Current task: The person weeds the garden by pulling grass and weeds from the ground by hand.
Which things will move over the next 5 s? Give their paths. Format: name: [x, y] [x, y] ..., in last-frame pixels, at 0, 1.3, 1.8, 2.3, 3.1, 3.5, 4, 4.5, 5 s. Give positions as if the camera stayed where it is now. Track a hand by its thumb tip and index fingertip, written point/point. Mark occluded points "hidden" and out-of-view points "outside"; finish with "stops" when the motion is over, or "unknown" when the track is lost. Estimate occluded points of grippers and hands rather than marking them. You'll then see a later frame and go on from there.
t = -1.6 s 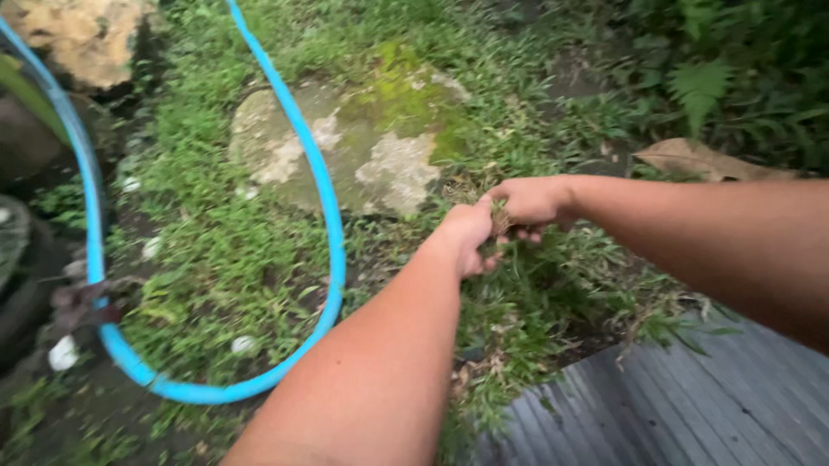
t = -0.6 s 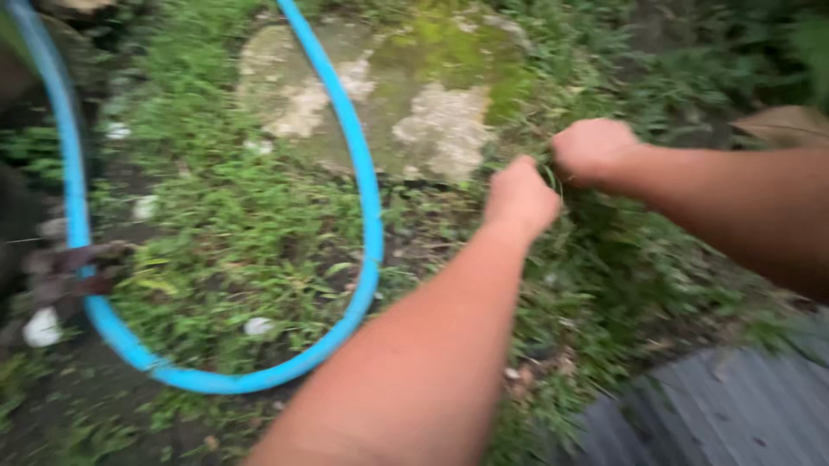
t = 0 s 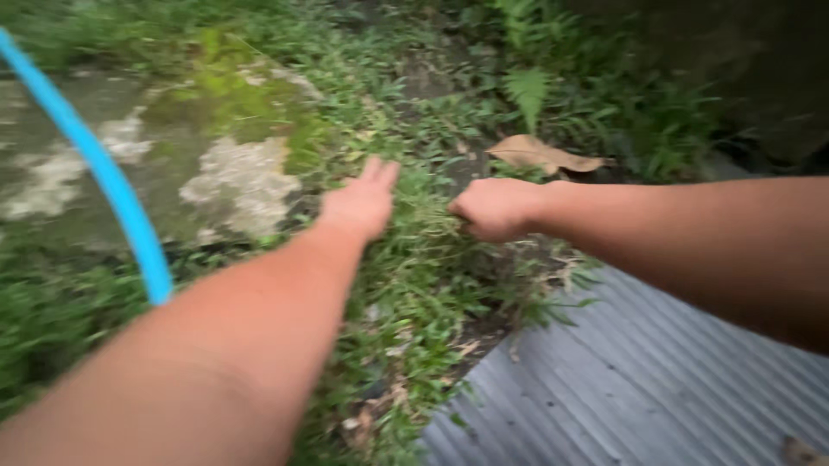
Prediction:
clump of grass and weeds: [447, 220] [403, 227] [468, 199] [554, 194] hidden hidden hidden hidden hidden
clump of grass and weeds: hidden hidden hidden hidden [375, 197] [369, 209] [380, 194] [350, 258] [408, 216]
left hand: [384, 200]/[392, 166] [358, 258]/[362, 261] [461, 190]/[451, 198] [507, 265]/[523, 215] [334, 210]/[332, 216] [355, 257]/[351, 257] [317, 268]/[312, 270] [336, 263]/[332, 259] [343, 241]/[307, 212]
right hand: [475, 232]/[467, 224] [418, 216]/[422, 215] [449, 171]/[442, 212] [543, 201]/[538, 204] [367, 192]/[384, 182] [353, 197]/[376, 166] [381, 173]/[386, 174] [360, 265]/[379, 252] [405, 201]/[414, 201]

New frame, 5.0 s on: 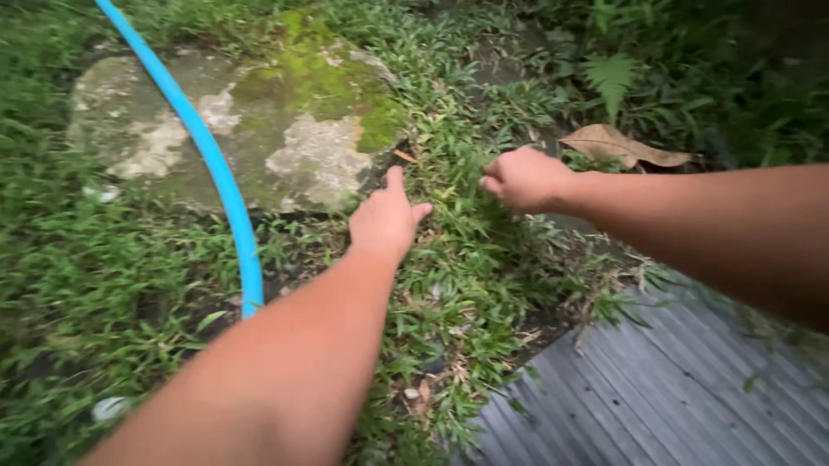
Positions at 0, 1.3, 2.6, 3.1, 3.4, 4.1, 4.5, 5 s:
clump of grass and weeds: [490, 192] [503, 213] [491, 250] [790, 318] [779, 299] hidden hidden hidden
left hand: [422, 210]/[393, 181] [429, 209]/[402, 222] [345, 205]/[342, 218] [353, 223]/[352, 219] [392, 254]/[381, 253] [372, 265]/[343, 274] [366, 259]/[366, 249] [290, 248]/[281, 263]
right hand: [486, 180]/[494, 181] [492, 208]/[502, 219] [475, 237]/[481, 250] [722, 297]/[770, 285] [522, 216]/[532, 209] [428, 261]/[432, 249] [408, 237]/[421, 232] [392, 251]/[405, 247]

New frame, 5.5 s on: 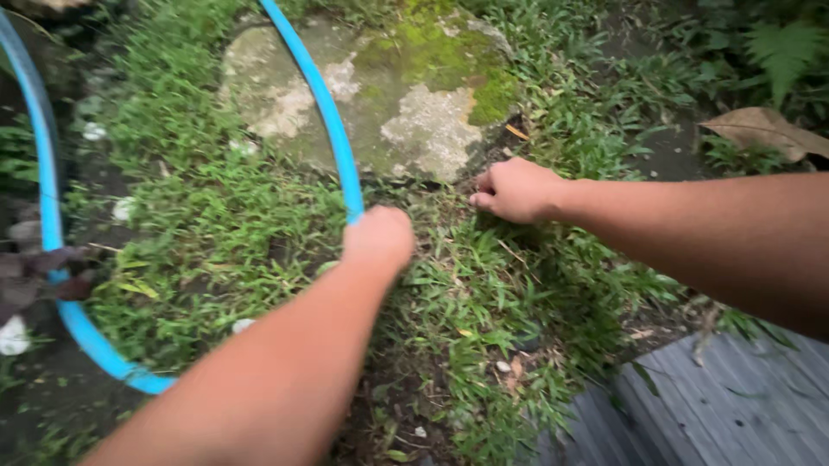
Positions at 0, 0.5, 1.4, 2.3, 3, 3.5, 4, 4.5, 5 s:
blue garden hose: [354, 207] [354, 207] [354, 207] [228, 175] [172, 144] stops
clump of grass and weeds: hidden hidden hidden hidden hidden hidden [344, 215] [312, 190] [359, 229]
left hand: [398, 231]/[397, 237] [334, 176]/[310, 189] [347, 157]/[340, 152] [315, 207]/[302, 215] [341, 225]/[350, 217] [329, 174]/[328, 167] [325, 218]/[329, 223] [301, 175]/[302, 180] [339, 229]/[341, 230]
right hand: [474, 204]/[486, 202] [432, 189]/[439, 182] [380, 173]/[382, 172] [399, 198]/[409, 213] [383, 190]/[396, 178] [374, 166]/[399, 174] [349, 176]/[392, 172] [341, 219]/[375, 225] [344, 180]/[372, 200]

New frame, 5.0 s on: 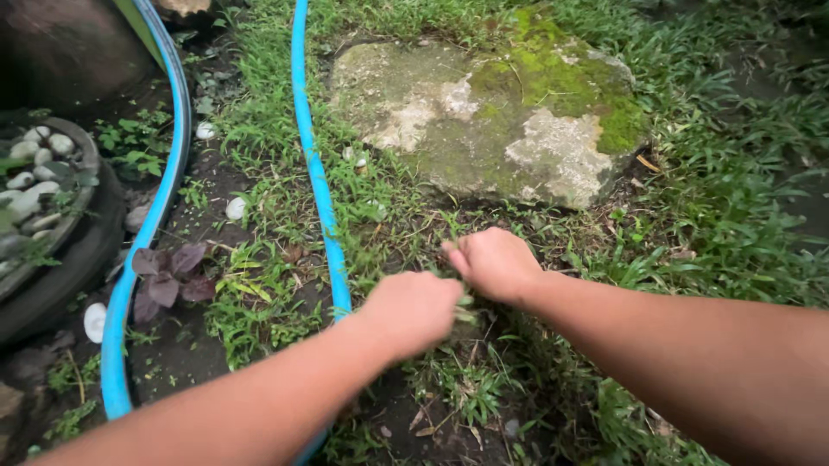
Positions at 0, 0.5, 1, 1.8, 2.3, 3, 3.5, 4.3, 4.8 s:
clump of grass and weeds: [460, 308] [407, 231] [427, 268] [433, 220] [445, 244] [425, 265] [341, 215] [386, 220] [407, 185]
left hand: [438, 308]/[436, 306] [398, 233]/[377, 192] [415, 281]/[391, 268] [409, 203]/[421, 174] [427, 270]/[422, 270] [394, 263]/[394, 262] [319, 218]/[318, 220] [379, 231]/[354, 215] [408, 199]/[369, 183]
right hand: [443, 249]/[469, 272] [453, 244]/[474, 266] [453, 241]/[472, 264] [456, 240]/[477, 265] [468, 236]/[480, 259] [465, 231]/[485, 258] [452, 245]/[470, 276] [453, 247]/[468, 273] [456, 232]/[475, 259]

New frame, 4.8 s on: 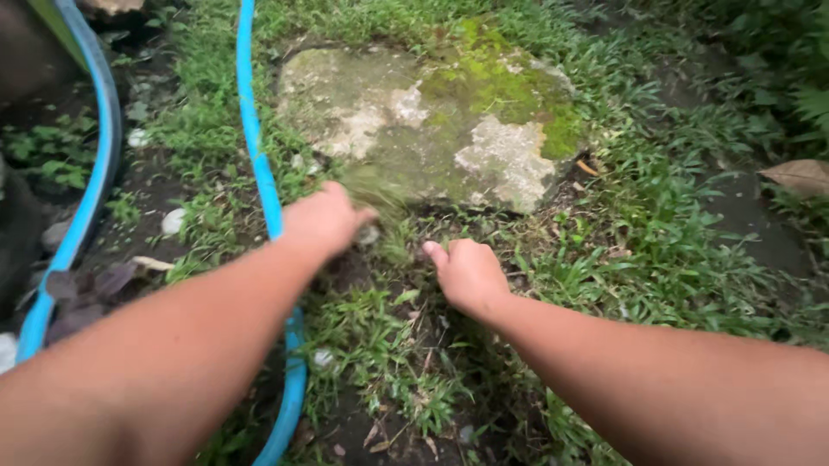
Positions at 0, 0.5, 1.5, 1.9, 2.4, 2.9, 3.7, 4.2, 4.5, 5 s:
clump of grass and weeds: [376, 201] [398, 229] [369, 240] [439, 262] [391, 250] [476, 252] [481, 274] hidden hidden hidden
left hand: [377, 214]/[336, 201] [382, 238]/[376, 236] [339, 248]/[336, 245] [422, 263]/[420, 257] [360, 259]/[359, 256] [465, 285]/[452, 243] [438, 271]/[443, 240] [341, 231]/[305, 200] [342, 237]/[322, 242] [399, 246]/[383, 257]
right hand: [428, 245]/[450, 271] [420, 228]/[451, 248] [427, 255]/[443, 270] [451, 254]/[465, 269] [458, 262]/[473, 280] [483, 212]/[470, 266] [495, 247]/[497, 266] [610, 278]/[649, 264] [454, 255]/[468, 246] [455, 300]/[459, 295]

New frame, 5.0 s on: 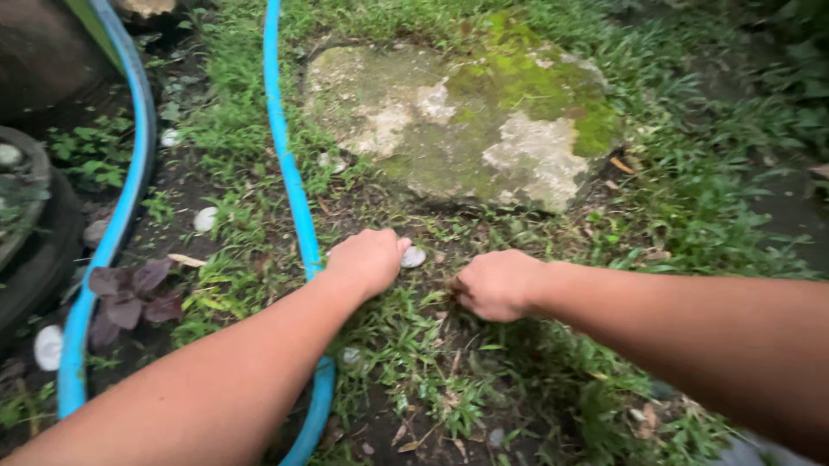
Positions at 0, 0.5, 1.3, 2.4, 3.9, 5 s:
left hand: [413, 243]/[396, 254] [443, 270]/[442, 270] [496, 245]/[451, 263] [493, 264]/[453, 267] [484, 250]/[472, 251] [535, 225]/[511, 242]
right hand: [468, 301]/[472, 297] [471, 266]/[523, 269] [509, 254]/[552, 268] [545, 313]/[548, 317] [593, 274]/[598, 306] [609, 248]/[610, 269]

